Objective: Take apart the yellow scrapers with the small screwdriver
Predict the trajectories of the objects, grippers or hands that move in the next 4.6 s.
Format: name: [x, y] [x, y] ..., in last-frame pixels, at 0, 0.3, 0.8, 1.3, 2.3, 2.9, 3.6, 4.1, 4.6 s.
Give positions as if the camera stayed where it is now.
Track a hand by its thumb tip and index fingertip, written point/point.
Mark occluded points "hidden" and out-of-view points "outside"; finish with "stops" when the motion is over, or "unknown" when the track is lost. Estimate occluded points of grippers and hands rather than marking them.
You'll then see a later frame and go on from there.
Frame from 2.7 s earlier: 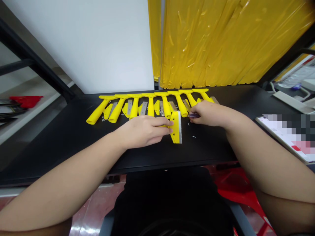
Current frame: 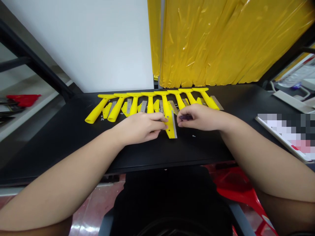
small screwdriver: [186, 117] [181, 119] [180, 116] [182, 119] [182, 116] [181, 118] [178, 116] [190, 99] [185, 96]
left hand: [159, 129]/[167, 130] [159, 127]/[166, 127] [160, 125]/[166, 126] [160, 123]/[167, 122] [160, 125]/[168, 124] stops
right hand: [180, 127]/[180, 128] [172, 127]/[172, 128] [168, 127]/[175, 115] [166, 125]/[175, 112] [166, 123]/[174, 115] [172, 127]/[170, 125] [169, 127]/[173, 117] [184, 89]/[183, 95] [182, 90]/[181, 102]

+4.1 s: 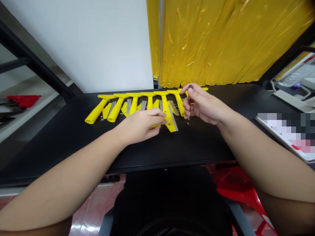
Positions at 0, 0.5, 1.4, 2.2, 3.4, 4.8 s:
yellow scraper with blade: [165, 123] [165, 122] [165, 123] [167, 122] [142, 116] [148, 127]
small screwdriver: [190, 100] [185, 96] [188, 97] [180, 111] [188, 106] [181, 105]
left hand: [159, 126]/[167, 125] [159, 126]/[167, 126] [159, 128]/[166, 127] [160, 129]/[171, 129] [152, 105]/[149, 98] [163, 111]/[157, 103]
right hand: [184, 89]/[182, 96] [181, 91]/[181, 102] [177, 102]/[186, 99] [173, 120]/[178, 106] [181, 115]/[184, 114] [168, 113]/[177, 108]

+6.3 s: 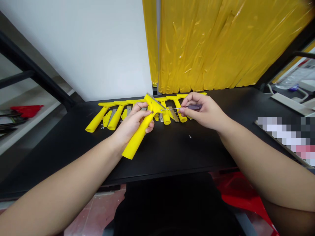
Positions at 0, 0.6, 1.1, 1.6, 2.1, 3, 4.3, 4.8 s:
small screwdriver: [186, 108] [183, 107] [182, 106] [181, 108] [180, 107] [180, 105] [182, 107] [196, 121]
right hand: [179, 111]/[184, 107] [179, 109]/[183, 110] [179, 109]/[182, 109] [177, 111]/[183, 109] [178, 108]/[183, 110] [179, 105]/[184, 111] [178, 107]/[188, 115] [193, 136]/[191, 133]

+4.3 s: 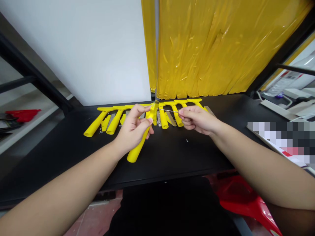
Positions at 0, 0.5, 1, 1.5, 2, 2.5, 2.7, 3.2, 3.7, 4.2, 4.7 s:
yellow scraper with blade: [144, 133] [140, 129] [143, 132] [152, 144] [152, 146] [150, 140] [146, 137] [146, 135] [147, 137] [145, 134] [144, 134]
small screwdriver: [179, 113] [192, 126] [186, 129] [183, 117] [180, 119] [185, 121] [185, 115] [180, 117] [179, 116] [175, 115] [175, 115]
small silver screw: [187, 140] [187, 140] [179, 134] [170, 125] [169, 128] hidden hidden hidden hidden hidden hidden
left hand: [154, 120]/[146, 115] [147, 115]/[142, 109] [153, 120]/[151, 115] [165, 134]/[165, 130] [167, 135]/[165, 131] [164, 130]/[162, 127] [160, 125]/[156, 121] [157, 121]/[152, 117] [157, 121]/[150, 116] [154, 120]/[147, 114] [153, 121]/[148, 113]
right hand: [176, 113]/[185, 120] [190, 140]/[188, 137] [183, 138]/[183, 140] [169, 128]/[172, 127] [168, 131]/[176, 122] [178, 125]/[176, 116] [181, 123]/[174, 119] [178, 120]/[182, 119] [179, 120]/[182, 119] [174, 119]/[175, 115] [174, 119]/[175, 116]

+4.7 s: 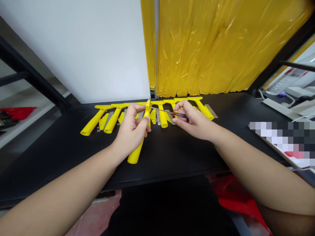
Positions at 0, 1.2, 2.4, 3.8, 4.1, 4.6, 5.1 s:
yellow scraper with blade: [142, 133] [141, 134] [140, 130] [155, 125] [165, 115] [216, 99] [217, 108]
small screwdriver: [175, 113] [175, 113] [173, 119] [167, 131] [178, 119] hidden hidden
left hand: [152, 119]/[146, 111] [151, 119]/[147, 114] [149, 116]/[143, 108] [152, 113]/[145, 100] [153, 115]/[147, 104] [148, 118]/[146, 112] [147, 120]/[148, 117]
right hand: [173, 118]/[174, 114] [176, 110]/[179, 120] [170, 117]/[173, 124] [155, 135]/[160, 135] [165, 123]/[172, 124] [212, 99]/[214, 99] [210, 106]/[213, 107]

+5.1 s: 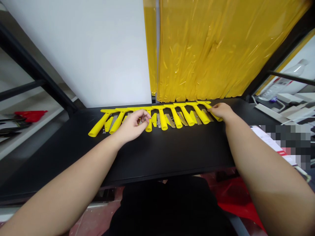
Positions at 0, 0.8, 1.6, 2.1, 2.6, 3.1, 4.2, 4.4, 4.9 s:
yellow scraper with blade: [214, 112] hidden [214, 115] [213, 113] [210, 111] [206, 108] stops
small screwdriver: hidden [203, 108] [215, 106] [203, 108] [204, 105] [192, 109] [222, 109] [222, 111] hidden
yellow scraper without blade: [200, 113] [200, 113] [200, 113] [200, 114] [200, 111] [180, 112] [157, 137] [158, 138] [157, 141]
left hand: [149, 122]/[150, 120] [150, 124]/[151, 123] [150, 125]/[151, 124] [150, 125]/[151, 124] [149, 125]/[151, 124] [159, 128]/[160, 122] [162, 144]/[155, 145] [162, 145]/[158, 144] [162, 148]/[160, 146]
right hand: [208, 110]/[210, 111] [196, 110]/[203, 110] [210, 110]/[212, 108] [196, 112]/[201, 110] [199, 109]/[202, 108] [184, 111]/[187, 108] [224, 112]/[224, 113] [224, 109]/[222, 109] [203, 117]/[194, 110]

